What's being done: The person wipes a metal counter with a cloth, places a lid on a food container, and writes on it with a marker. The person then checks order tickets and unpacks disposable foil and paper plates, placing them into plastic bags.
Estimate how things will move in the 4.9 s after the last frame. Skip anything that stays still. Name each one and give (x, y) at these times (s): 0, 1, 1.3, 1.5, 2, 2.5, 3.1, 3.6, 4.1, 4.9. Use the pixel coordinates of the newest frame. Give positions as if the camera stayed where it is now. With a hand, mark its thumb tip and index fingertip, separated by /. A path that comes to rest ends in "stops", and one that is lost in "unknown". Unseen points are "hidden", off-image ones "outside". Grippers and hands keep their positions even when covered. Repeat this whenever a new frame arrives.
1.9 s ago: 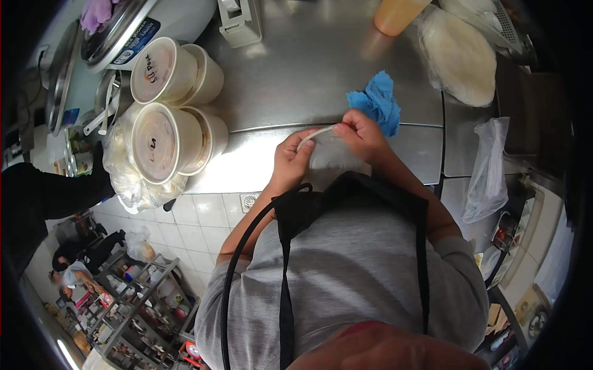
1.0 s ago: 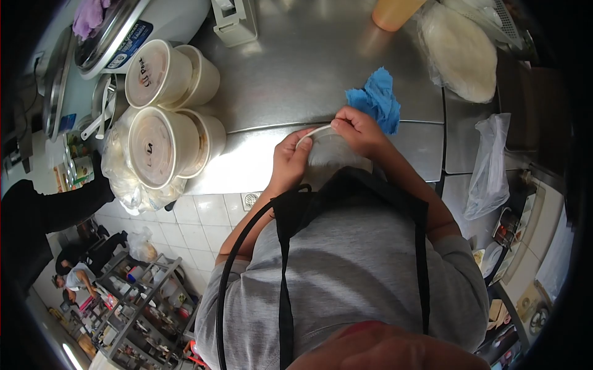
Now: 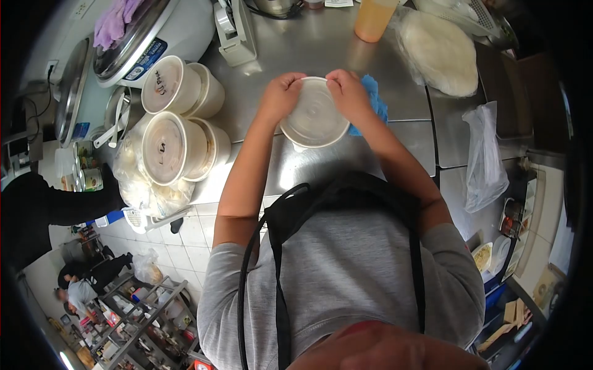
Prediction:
translucent round plastic lid: (314, 112) (323, 107) (323, 107) (323, 107) (323, 107) (323, 107) (288, 116) (294, 106) (320, 89) (320, 89)
white paper food container: (313, 119) (313, 119) (313, 119) (313, 119) (313, 119) (313, 119) (289, 121) (294, 112) (324, 94) (324, 94)
left hand: (297, 82)/(301, 79) (227, 54)/(232, 54) (220, 51)/(233, 52) (221, 43)/(236, 50) (239, 49)/(238, 51) (267, 91)/(265, 93) (260, 104)/(257, 102) (267, 104)/(276, 101) (276, 52)/(269, 52) unknown
right hand: (332, 81)/(331, 78) (229, 33)/(238, 35) (220, 71)/(227, 75) (238, 145)/(248, 142) (286, 145)/(293, 145) (371, 130)/(377, 136) (322, 130)/(332, 130) (334, 115)/(319, 107) (405, 81)/(386, 78) (435, 95)/(422, 98)

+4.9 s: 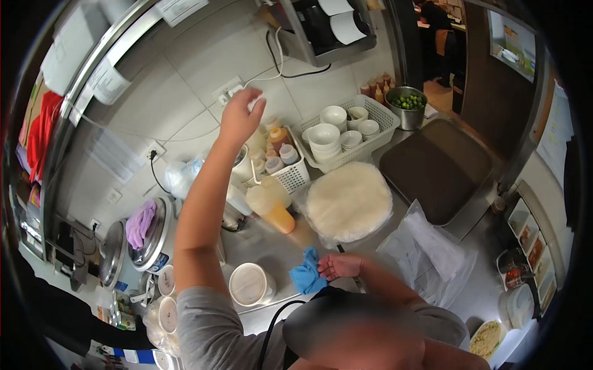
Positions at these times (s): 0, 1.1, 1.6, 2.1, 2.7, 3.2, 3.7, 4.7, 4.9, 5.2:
printed paper order ticket: (347, 28) (300, 50) (209, 189) (134, 202) (146, 46) hidden hidden hidden hidden hidden
printed paper order ticket: hidden (212, 90) (215, 229) (173, 252) (146, 278) (163, 328) outside hidden hidden hidden
printed paper order ticket: hidden (245, 52) (204, 182) (163, 214) (137, 233) (153, 288) outside hidden hidden hidden
left hand: (262, 100)/(259, 92) (247, 56)/(255, 51) (196, 164)/(202, 163) (156, 208)/(172, 208) (141, 243)/(145, 246) (156, 301)/(159, 302) outside unknown
right hand: (329, 255)/(320, 263) (328, 240)/(321, 238) (224, 181)/(231, 162) (158, 178)/(158, 172) (156, 25)/(161, 10) (146, 292)/(117, 282) outside unknown

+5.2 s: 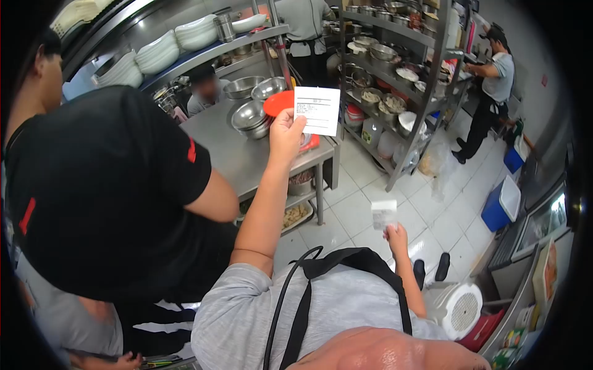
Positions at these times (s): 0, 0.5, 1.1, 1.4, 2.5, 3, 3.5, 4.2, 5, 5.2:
printed paper order ticket: (316, 111) (249, 15) outside outside hidden hidden hidden hidden hidden hidden
printed paper order ticket: (384, 215) (373, 155) (358, 148) hidden hidden hidden hidden outside hidden hidden
left hand: (302, 114)/(302, 112) (240, 20)/(240, 23) outside outside unknown
right hand: (389, 225)/(386, 227) (379, 162)/(378, 164) (362, 155)/(361, 158) (357, 159)/(357, 163) unknown

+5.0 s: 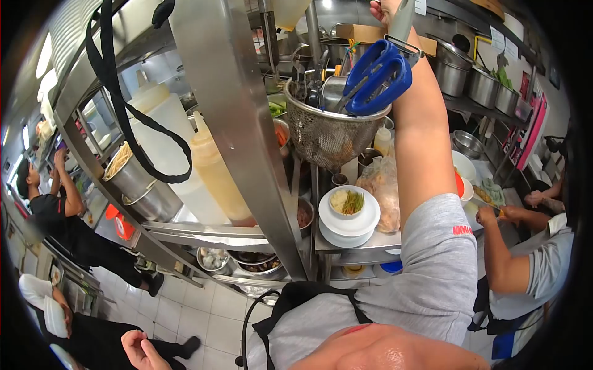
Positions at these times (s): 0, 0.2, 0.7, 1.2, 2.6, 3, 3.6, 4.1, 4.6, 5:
left hand: (141, 338)/(136, 332) (146, 338)/(142, 332) (152, 330)/(145, 327) (145, 320)/(140, 318) (114, 332)/(115, 338) (91, 332)/(92, 337) (76, 313)/(77, 317) (69, 324)/(71, 328) (57, 326)/(58, 329) (60, 327)/(61, 331)
right hand: (377, 2)/(378, 3) (375, 5)/(376, 7) (365, 78)/(370, 74) (286, 255)/(290, 252) (150, 282)/(151, 280) (125, 300)/(126, 299) (107, 294)/(108, 293) (78, 312)/(79, 313) (56, 325)/(57, 327) (65, 340)/(65, 341)

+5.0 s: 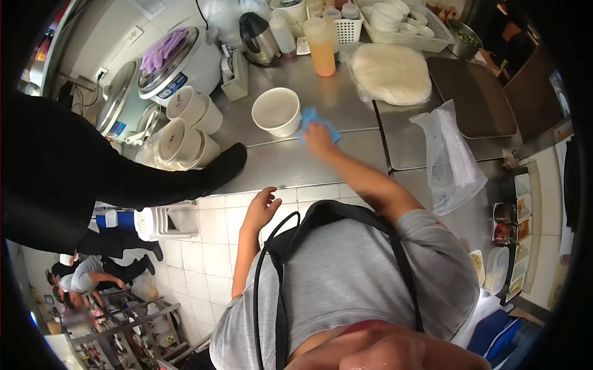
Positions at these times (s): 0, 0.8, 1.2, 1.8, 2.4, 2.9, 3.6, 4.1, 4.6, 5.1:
translucent round plastic lid: (275, 108) (275, 108) (275, 108) (290, 114) (302, 123) stops
white paper food container: (278, 115) (278, 115) (278, 115) (292, 119) (303, 128) stops
blue cleaning cloth: (319, 126) (289, 182) (274, 165) (367, 133) stops
white marker with black ends: hidden hidden hidden hidden hidden hidden (218, 41) (280, 71) (340, 114) (359, 87)
black marker cap: hidden hidden hidden hidden hidden hidden hidden (294, 88) (323, 135) (302, 138)
left hand: (279, 200)/(275, 190) (264, 188)/(260, 180) (253, 186)/(250, 177) (276, 126)/(272, 121) (246, 89)/(244, 87) (227, 48)/(220, 49) (221, 38)/(219, 37) (268, 47)/(275, 45) (330, 136)/(327, 130) (291, 140)/(291, 142)
right hand: (306, 143)/(308, 137) (302, 177)/(290, 172) (280, 174)/(270, 173) (327, 121)/(325, 102) (303, 135)/(298, 111) (357, 135)/(359, 134) (358, 135)/(358, 134) (325, 96)/(328, 92) (320, 126)/(327, 127) (342, 88)/(341, 92)

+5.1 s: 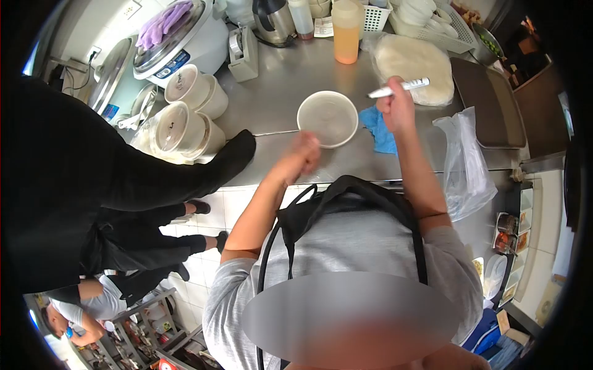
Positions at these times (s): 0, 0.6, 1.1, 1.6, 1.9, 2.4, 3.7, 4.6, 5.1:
white marker with black ends: (398, 88) (342, 106) (341, 109) (344, 108) (345, 107) (347, 108) (350, 97) (368, 124) (413, 142)
black marker cap: (325, 134) (300, 134) (299, 134) (300, 134) (299, 134) (300, 134) (300, 134) (338, 145) (386, 160)
left hand: (318, 137)/(316, 139) (313, 128)/(304, 129) (313, 127)/(303, 129) (312, 127)/(304, 130) (312, 127)/(303, 130) (313, 127)/(304, 129) (313, 125)/(304, 128) (355, 143)/(344, 124) (401, 162)/(394, 139)
right hand: (380, 86)/(378, 90) (322, 115)/(330, 113) (323, 117)/(330, 116) (326, 115)/(333, 114) (327, 114)/(334, 113) (330, 114)/(337, 113) (335, 105)/(341, 105) (350, 129)/(357, 133) (406, 145)/(407, 148)

